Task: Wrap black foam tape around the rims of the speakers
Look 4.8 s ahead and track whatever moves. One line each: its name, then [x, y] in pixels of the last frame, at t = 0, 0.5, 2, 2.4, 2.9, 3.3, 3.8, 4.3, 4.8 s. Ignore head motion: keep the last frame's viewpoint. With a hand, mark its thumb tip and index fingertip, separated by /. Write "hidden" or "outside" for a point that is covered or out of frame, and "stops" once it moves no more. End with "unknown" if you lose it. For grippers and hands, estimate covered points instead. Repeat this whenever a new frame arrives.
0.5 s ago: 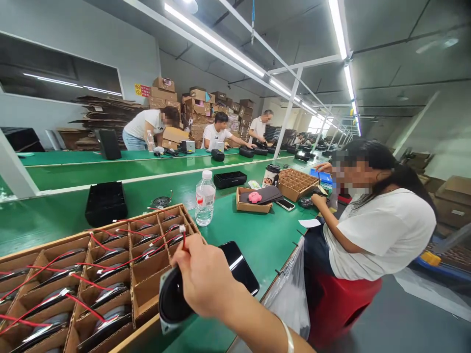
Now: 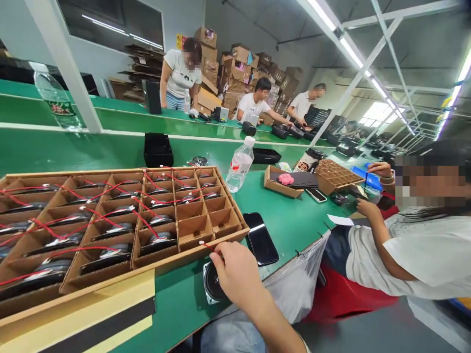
black speaker with red wire: [213, 281] [224, 284] [224, 284] [223, 288] [222, 305] stops
black foam tape strip: hidden hidden hidden [263, 277] [251, 298] [252, 290] stops
right hand: [218, 251]/[217, 256] outside unknown

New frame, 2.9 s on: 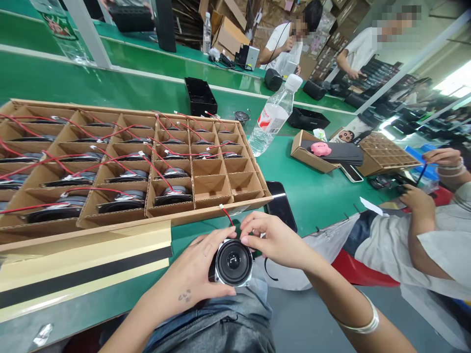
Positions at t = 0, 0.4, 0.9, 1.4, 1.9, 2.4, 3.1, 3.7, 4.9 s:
black foam tape strip: [266, 263] [267, 256] [265, 257] [271, 258] [267, 257] [264, 254] [289, 243] [288, 250] [268, 313]
left hand: [228, 289]/[234, 232] [229, 287]/[232, 233] [229, 289]/[232, 235] [232, 290]/[234, 235] [229, 289]/[233, 236] [229, 286]/[232, 239] [224, 277]/[238, 241] [226, 272]/[235, 240] [229, 271]/[248, 247]
right hand: [242, 239]/[241, 245] [236, 236]/[236, 242] [237, 234]/[238, 242] [249, 236]/[237, 238] [238, 238]/[238, 243] [239, 237]/[236, 242] [356, 242]/[348, 244] [356, 263]/[352, 270] outside

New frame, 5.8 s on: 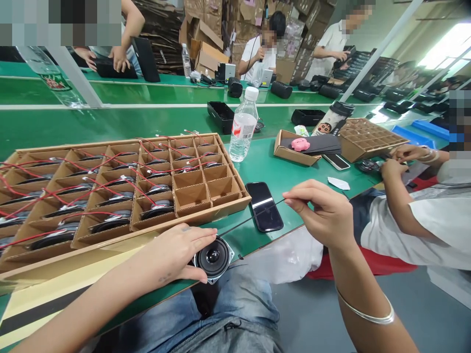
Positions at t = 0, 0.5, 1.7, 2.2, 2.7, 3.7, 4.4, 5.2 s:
black speaker with red wire: [213, 257] [213, 257] [212, 257] [212, 252] [207, 253] [209, 251] [206, 256] [202, 261]
black foam tape strip: [250, 218] [253, 224] [253, 293] [240, 259] [236, 232] [238, 256] [232, 241] [229, 238]
left hand: [202, 279]/[215, 237] [202, 280]/[212, 238] [201, 276]/[225, 242] [214, 263]/[210, 224] [211, 264]/[201, 234] [210, 260]/[212, 234] [200, 284]/[213, 235] [194, 278]/[201, 241]
right hand: [286, 198]/[284, 201] [292, 211]/[290, 213] [283, 341]/[278, 341] [268, 279]/[262, 289] [268, 231]/[264, 236] [264, 273]/[260, 278] [260, 243]/[251, 246] [252, 235]/[249, 238]

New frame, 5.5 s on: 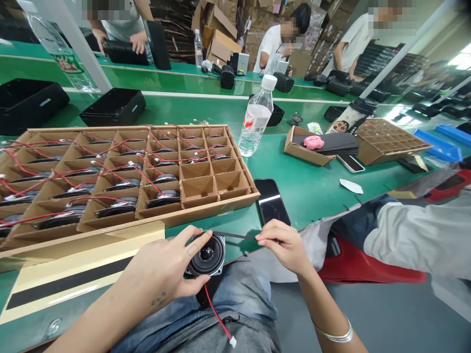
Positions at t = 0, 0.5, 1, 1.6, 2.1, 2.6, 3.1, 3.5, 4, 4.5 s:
black foam tape strip: [235, 235] [235, 248] [228, 263] [226, 232] [223, 240] [223, 241] [223, 245] [221, 244] [222, 245] [223, 252]
left hand: [196, 266]/[208, 233] [199, 266]/[213, 234] [201, 267]/[219, 241] [195, 268]/[211, 232] [198, 272]/[206, 235] [201, 271]/[207, 237] [204, 270]/[210, 237] [206, 271]/[206, 237] [204, 271]/[209, 238] [203, 272]/[215, 241]
right hand: [257, 238]/[255, 241] [256, 264]/[250, 264] [239, 282]/[234, 288] [238, 237]/[240, 239] [234, 241]/[235, 245] [232, 243]/[233, 248] [233, 247]/[230, 252] [230, 243]/[228, 248] [232, 244]/[231, 249] [227, 256]/[228, 257]

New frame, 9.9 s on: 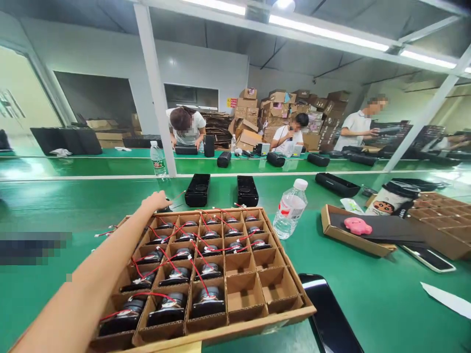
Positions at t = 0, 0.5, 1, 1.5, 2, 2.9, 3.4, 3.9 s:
black speaker with red wire: [163, 209] [181, 221] stops
black speaker with red wire: [208, 300] [208, 300] [213, 291] outside outside outside outside outside
left hand: [173, 201]/[165, 199] [193, 287]/[195, 291] [215, 280]/[212, 286] [255, 348]/outside outside outside outside outside

